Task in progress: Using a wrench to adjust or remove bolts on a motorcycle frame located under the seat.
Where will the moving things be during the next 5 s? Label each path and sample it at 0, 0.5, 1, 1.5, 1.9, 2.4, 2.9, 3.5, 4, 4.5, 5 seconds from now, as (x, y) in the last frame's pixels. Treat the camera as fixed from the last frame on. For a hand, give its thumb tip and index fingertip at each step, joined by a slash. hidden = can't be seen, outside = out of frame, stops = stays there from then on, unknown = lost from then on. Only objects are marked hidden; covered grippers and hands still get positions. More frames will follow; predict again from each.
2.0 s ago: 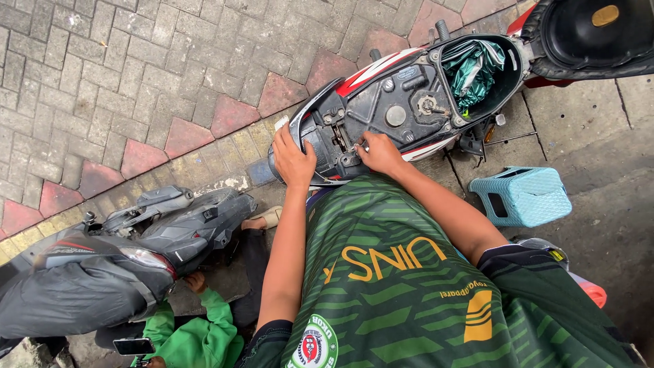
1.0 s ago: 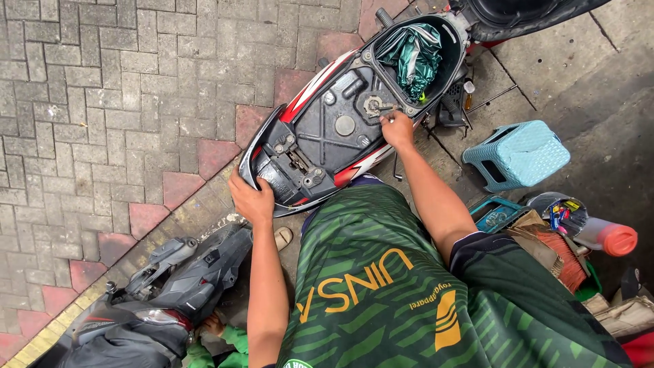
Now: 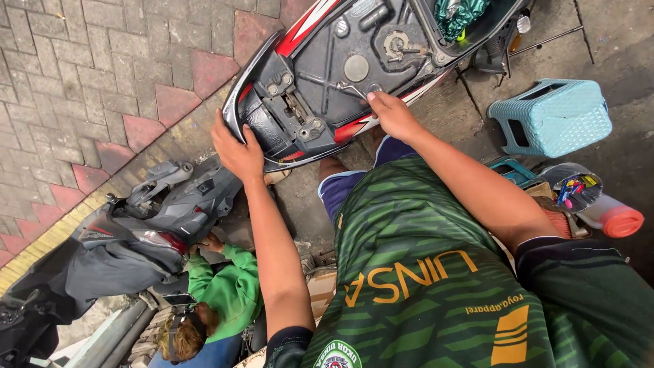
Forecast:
silver ring wrench: (366, 99) (341, 121) (320, 120) (319, 120) (314, 114) (314, 113) (336, 90) (417, 72) (362, 71) (307, 105) (302, 102)
left hand: (244, 128)/(219, 112) (244, 127)/(220, 112) (245, 129)/(221, 113) (246, 132)/(218, 112) (249, 135)/(218, 112) (250, 134)/(218, 112) (249, 134)/(218, 113) (247, 132)/(220, 113) (257, 129)/(241, 109) (284, 126)/(273, 99) (287, 124)/(276, 98)
right hand: (370, 96)/(367, 106) (338, 131)/(346, 129) (313, 126)/(326, 127) (308, 128)/(319, 129) (310, 127)/(320, 127) (315, 127)/(320, 122) (325, 105)/(334, 105) (397, 74)/(398, 75) (352, 81)/(357, 77) (307, 106)/(311, 103) (300, 105)/(308, 108)

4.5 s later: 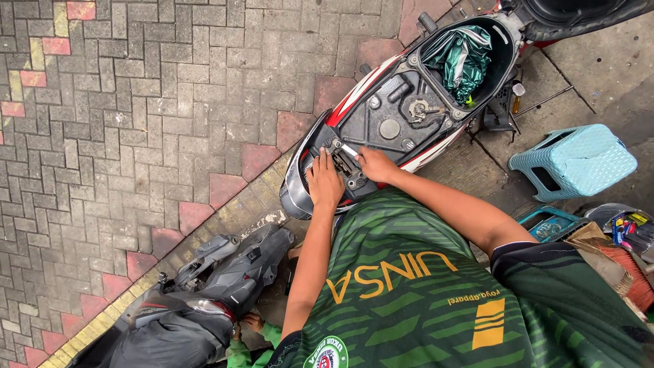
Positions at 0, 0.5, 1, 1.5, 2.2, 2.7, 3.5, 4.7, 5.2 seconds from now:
silver ring wrench: (357, 156) (352, 155) (352, 154) (362, 142) (323, 97) (351, 100) (366, 165) (365, 127) (355, 116)
right hand: (357, 157)/(359, 156) (352, 157)/(357, 160) (351, 157)/(357, 161) (360, 146)/(361, 145) (334, 119)/(333, 115) (346, 111)/(345, 110) (353, 155)/(353, 162) (349, 135)/(354, 134) (340, 136)/(348, 132)

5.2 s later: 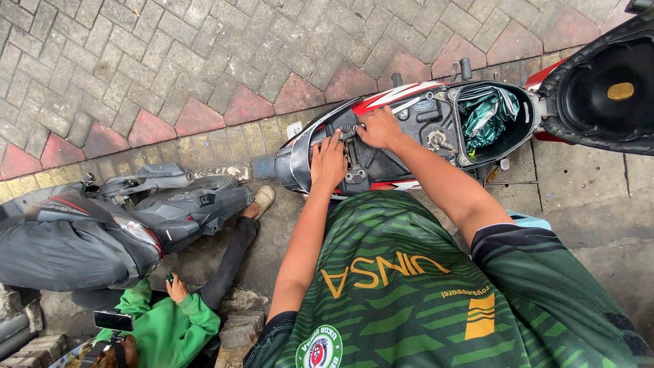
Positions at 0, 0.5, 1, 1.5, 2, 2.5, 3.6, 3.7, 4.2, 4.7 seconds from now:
silver ring wrench: (380, 118) (379, 136) stops

